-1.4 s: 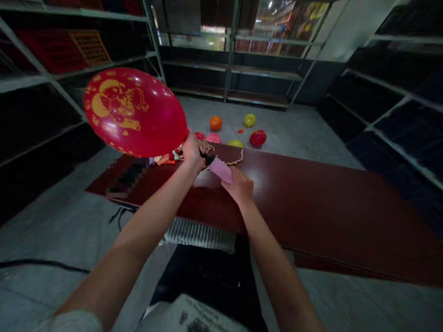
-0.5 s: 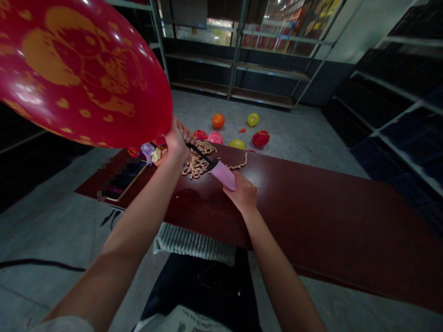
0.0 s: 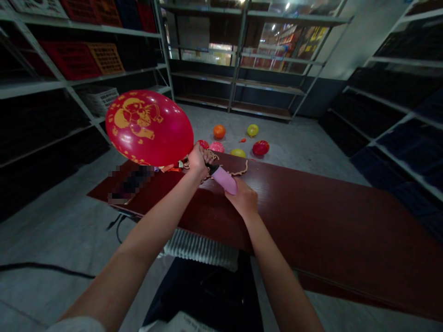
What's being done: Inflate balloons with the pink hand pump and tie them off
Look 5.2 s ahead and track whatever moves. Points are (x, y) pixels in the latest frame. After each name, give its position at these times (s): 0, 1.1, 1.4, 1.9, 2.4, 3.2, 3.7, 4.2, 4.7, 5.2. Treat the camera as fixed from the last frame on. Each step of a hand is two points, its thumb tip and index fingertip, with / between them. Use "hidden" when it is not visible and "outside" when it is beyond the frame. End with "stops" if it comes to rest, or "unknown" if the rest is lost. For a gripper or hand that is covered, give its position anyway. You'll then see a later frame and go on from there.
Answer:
red balloon with gold print: (150, 128) (156, 102) (147, 116) (110, 115) (134, 74) (95, 100) (113, 50) (167, 82) (101, 106) (109, 39)
left hand: (200, 143)/(200, 153) (210, 132)/(212, 146) (201, 138)/(200, 151) (161, 123)/(158, 137) (204, 113)/(205, 131) (166, 128)/(165, 141) (188, 95)/(191, 115) (219, 125)/(216, 140) (166, 125)/(163, 137) (198, 101)/(200, 117)

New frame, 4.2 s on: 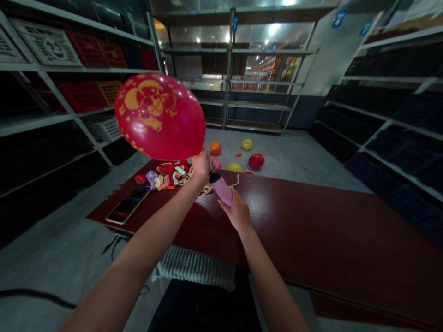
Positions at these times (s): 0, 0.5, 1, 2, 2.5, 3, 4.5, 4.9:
red balloon with gold print: (161, 116) (105, 139) (115, 94) (99, 125) (134, 76) (163, 127) (165, 133) (123, 140)
pink hand pump: (221, 188) (206, 196) (219, 190) (211, 195) (221, 190) (220, 190) (219, 189) (210, 196)
left hand: (207, 145)/(204, 159) (161, 148)/(157, 159) (186, 128)/(188, 142) (158, 138)/(158, 149) (184, 119)/(183, 133) (198, 151)/(197, 162) (203, 156)/(200, 163) (180, 158)/(173, 165)
right hand: (220, 200)/(227, 188) (215, 205)/(218, 192) (220, 201)/(227, 190) (222, 201)/(224, 190) (222, 200)/(228, 190) (224, 200)/(227, 191) (223, 201)/(227, 193) (222, 204)/(222, 196)

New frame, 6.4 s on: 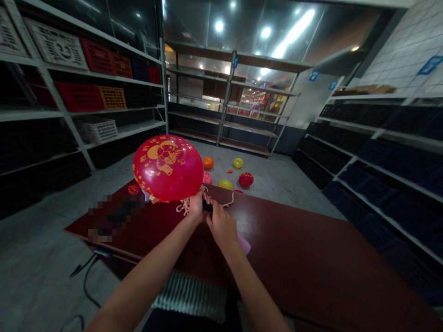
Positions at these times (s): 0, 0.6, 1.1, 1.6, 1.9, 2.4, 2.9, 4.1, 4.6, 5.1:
red balloon with gold print: (168, 168) (203, 167) (226, 167) (215, 170) (220, 173) (221, 170) (245, 161) (239, 165) (239, 166) (234, 169)
pink hand pump: (241, 243) (234, 236) (218, 225) stops
short beige string piece: hidden hidden hidden hidden hidden hidden hidden (208, 185) (218, 186) (230, 190)
right hand: (210, 215)/(213, 204) (202, 229)/(198, 216) (216, 204)/(208, 191) (219, 202)/(216, 203) (218, 203)/(214, 206) (219, 201)/(216, 202) (226, 194)/(224, 194) stops

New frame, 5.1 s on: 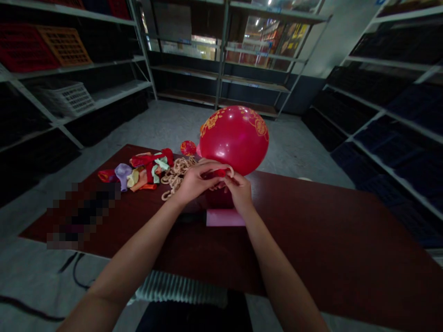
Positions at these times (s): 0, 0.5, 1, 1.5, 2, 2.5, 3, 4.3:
red balloon with gold print: (234, 140) (225, 139) (220, 147) (220, 146) (229, 147) (235, 149) (223, 143) (227, 139)
short beige string piece: (229, 171) (232, 174) (225, 175) (230, 176) (217, 172) (221, 177) (225, 184) (225, 182)
left hand: (224, 179)/(228, 168) (224, 178)/(228, 177) (220, 175)/(223, 176) (220, 174)/(223, 174) (216, 166)/(216, 165) (223, 173)/(222, 172) (219, 169)/(219, 171) (218, 182)/(224, 175)
right hand: (222, 176)/(220, 174) (222, 176)/(221, 177) (225, 177)/(218, 167) (230, 174)/(228, 177) (214, 180)/(212, 176) (216, 181)/(214, 180) (227, 177)/(226, 176) (224, 179)/(225, 181)

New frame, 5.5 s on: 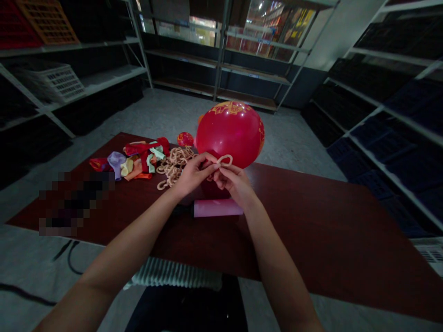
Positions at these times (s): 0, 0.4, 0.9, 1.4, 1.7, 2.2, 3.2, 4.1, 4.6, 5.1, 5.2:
red balloon with gold print: (230, 135) (233, 138) (230, 133) (225, 133) (224, 131) (218, 126) (221, 130) (229, 136) (228, 137) (228, 128) (228, 130)
short beige string piece: (224, 160) (221, 159) (205, 164) (220, 157) (217, 158) (221, 160) (227, 156) (217, 157) (222, 156) stops
left hand: (222, 165)/(219, 166) (219, 161)/(218, 162) (206, 152)/(204, 168) (216, 164)/(225, 156) (217, 163)/(220, 147) (219, 167)/(225, 161) (218, 166)/(222, 163) (213, 162)/(214, 165) (216, 162)/(215, 160) (220, 165)/(219, 164) (218, 162)/(217, 164)

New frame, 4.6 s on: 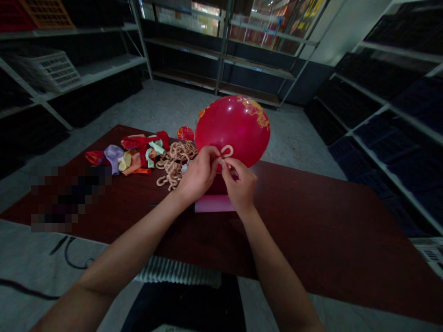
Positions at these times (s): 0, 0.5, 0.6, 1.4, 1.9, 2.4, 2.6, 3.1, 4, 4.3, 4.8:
red balloon with gold print: (233, 132) (232, 121) (232, 123) (245, 126) (239, 122) (238, 114) (237, 124) (231, 115) (228, 43) outside (192, 43)
short beige string piece: (226, 152) (227, 153) (224, 153) (211, 155) (206, 155) (200, 154) (209, 153) (204, 151) (226, 88) hidden hidden
left hand: (218, 158)/(218, 156) (223, 162)/(222, 161) (221, 159)/(220, 161) (208, 144)/(209, 148) (198, 138)/(205, 155) (191, 134)/(196, 148) (202, 138)/(208, 145) (194, 135)/(202, 147) (230, 113)/(234, 104) (223, 116)/(225, 110) (170, 147)/(175, 144)
right hand: (222, 164)/(217, 163) (223, 161)/(220, 163) (220, 162)/(218, 165) (214, 168)/(211, 170) (212, 170)/(209, 176) (211, 170)/(208, 176) (216, 168)/(211, 171) (217, 167)/(213, 170) (229, 165)/(223, 161) (226, 167)/(218, 165) (214, 173)/(211, 174)

